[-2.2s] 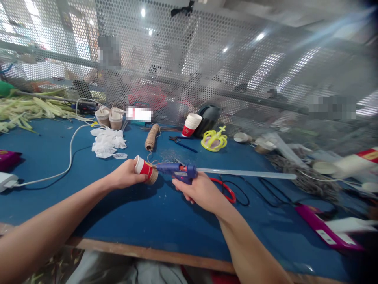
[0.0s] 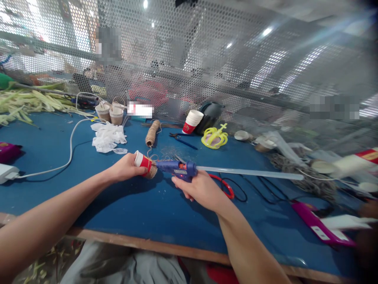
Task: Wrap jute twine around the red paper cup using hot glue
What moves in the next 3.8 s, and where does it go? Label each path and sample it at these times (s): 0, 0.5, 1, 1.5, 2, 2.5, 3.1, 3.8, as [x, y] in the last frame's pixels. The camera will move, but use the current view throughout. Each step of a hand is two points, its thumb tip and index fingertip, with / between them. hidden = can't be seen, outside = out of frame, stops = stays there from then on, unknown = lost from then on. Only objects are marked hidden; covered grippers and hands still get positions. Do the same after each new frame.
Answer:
red paper cup partly wrapped in twine: [146, 164] [146, 163] [146, 164] [144, 161] [141, 156] [144, 158] [149, 164] [153, 171]
blue hot glue gun: [179, 167] [178, 171] [179, 165] [188, 158] [193, 145] [185, 149] [190, 151] [190, 151]
jute twine strand: [149, 151] [149, 151] [149, 151] [149, 151] [149, 151] [149, 151] [152, 151] [156, 159]
left hand: [147, 171]/[151, 168] [149, 171]/[154, 167] [148, 172]/[151, 170] [146, 165]/[145, 164] [145, 158]/[143, 156] [147, 163]/[146, 163] [149, 173]/[147, 172] [153, 180]/[152, 180]
right hand: [173, 178]/[181, 190] [172, 182]/[182, 196] [173, 175]/[179, 186] [182, 167]/[185, 172] [186, 149]/[187, 153] [185, 148]/[183, 153] [160, 148]/[149, 154] [168, 146]/[150, 158]

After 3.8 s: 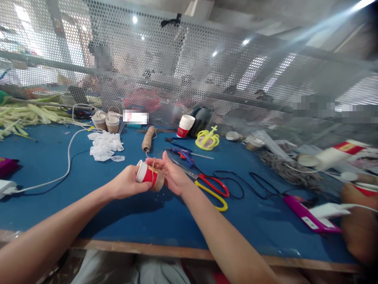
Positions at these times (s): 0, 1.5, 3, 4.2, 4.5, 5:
red paper cup partly wrapped in twine: [150, 176] [149, 178] [149, 175] [145, 176] [142, 178] [146, 178]
left hand: [151, 184]/[150, 184] [151, 180]/[148, 180] [151, 180]/[150, 180] [149, 168]/[149, 172] [151, 167]/[149, 173] [152, 177]/[148, 178]
right hand: [163, 151]/[147, 164] [156, 161]/[157, 165] [155, 161]/[158, 168] [155, 160]/[157, 168] [151, 165]/[153, 169] [150, 164]/[150, 167]

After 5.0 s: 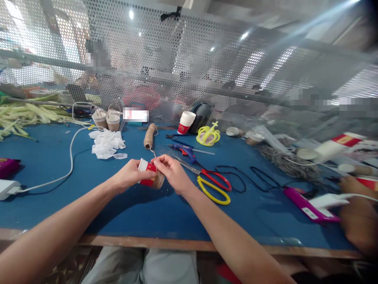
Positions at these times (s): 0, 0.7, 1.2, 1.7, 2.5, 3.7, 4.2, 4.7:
red paper cup partly wrapped in twine: [151, 174] [151, 177] [152, 179] [160, 193] [151, 174] stops
blue hot glue gun: [185, 151] [185, 151] [185, 151] [185, 151] [185, 150] [187, 168] [185, 172] [185, 173]
jute twine strand: [154, 158] [152, 161] [152, 160] [144, 162] [136, 155] stops
left hand: [156, 174]/[152, 175] [156, 176]/[149, 176] [159, 178]/[152, 179] [167, 194]/[163, 193] [160, 172]/[152, 174] [157, 172]/[152, 174] stops
right hand: [154, 161]/[153, 163] [150, 165]/[152, 166] [149, 163]/[151, 165] [146, 165]/[145, 166] [184, 150]/[186, 149] [182, 179]/[189, 187] [181, 183]/[192, 191] [181, 184]/[185, 192]

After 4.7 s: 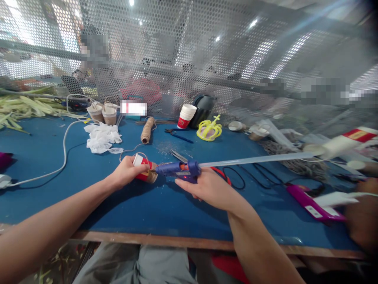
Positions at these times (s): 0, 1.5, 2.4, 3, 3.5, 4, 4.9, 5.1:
blue hot glue gun: [180, 169] [182, 162] [182, 163] [182, 164] [182, 164] [181, 167] [180, 161] [179, 160]
right hand: [177, 180]/[181, 188] [177, 173]/[184, 181] [177, 173]/[186, 183] [177, 175]/[186, 185] [177, 175]/[186, 185] [177, 178]/[191, 190] [175, 172]/[184, 181] [174, 171]/[182, 180]

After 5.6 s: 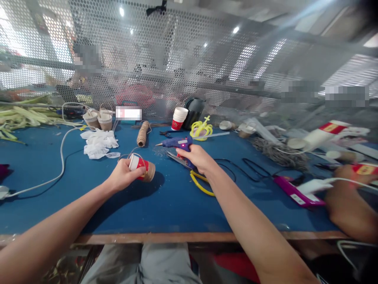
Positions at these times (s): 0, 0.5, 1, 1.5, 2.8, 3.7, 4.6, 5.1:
red paper cup partly wrapped in twine: [142, 167] [143, 168] [145, 169] [147, 174] [147, 175] [142, 163] [148, 175] [150, 177]
jute twine strand: [129, 153] [129, 153] [144, 159] [156, 162] [153, 159] [142, 150] [141, 154] [152, 162]
left hand: [146, 169]/[143, 173] [148, 169]/[142, 174] [150, 173]/[145, 177] [150, 171]/[148, 174] [149, 179]/[143, 184] [147, 168]/[148, 163] [152, 187]/[149, 187] [153, 186]/[146, 188]
right hand: [175, 150]/[178, 154] [171, 143]/[176, 148] [144, 163]/[147, 163] [155, 158]/[159, 160] [152, 161]/[157, 165] [151, 168]/[150, 153] [148, 166]/[146, 164] [153, 158]/[157, 160]

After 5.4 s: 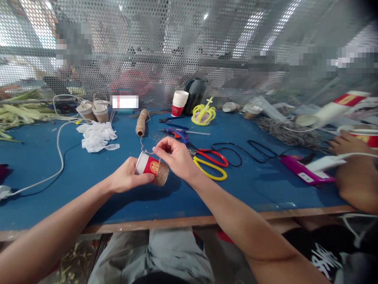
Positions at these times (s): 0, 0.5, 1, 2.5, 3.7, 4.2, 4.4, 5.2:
red paper cup partly wrapped in twine: [152, 168] [152, 169] [151, 169] [148, 165] [143, 159] stops
blue hot glue gun: [179, 134] [179, 134] [179, 134] [178, 134] [175, 149] [173, 151] stops
jute twine strand: [152, 152] [150, 153] [150, 153] [139, 143] stops
left hand: [156, 178]/[151, 179] [156, 174]/[148, 177] [154, 172]/[147, 175] [153, 160]/[146, 170] [143, 153]/[136, 164] stops
right hand: [153, 147]/[158, 150] [151, 150]/[155, 153] [151, 151]/[155, 154] [175, 131]/[177, 133] [172, 159]/[180, 167] [173, 161]/[177, 167] [173, 163]/[175, 166] [174, 162]/[172, 162]

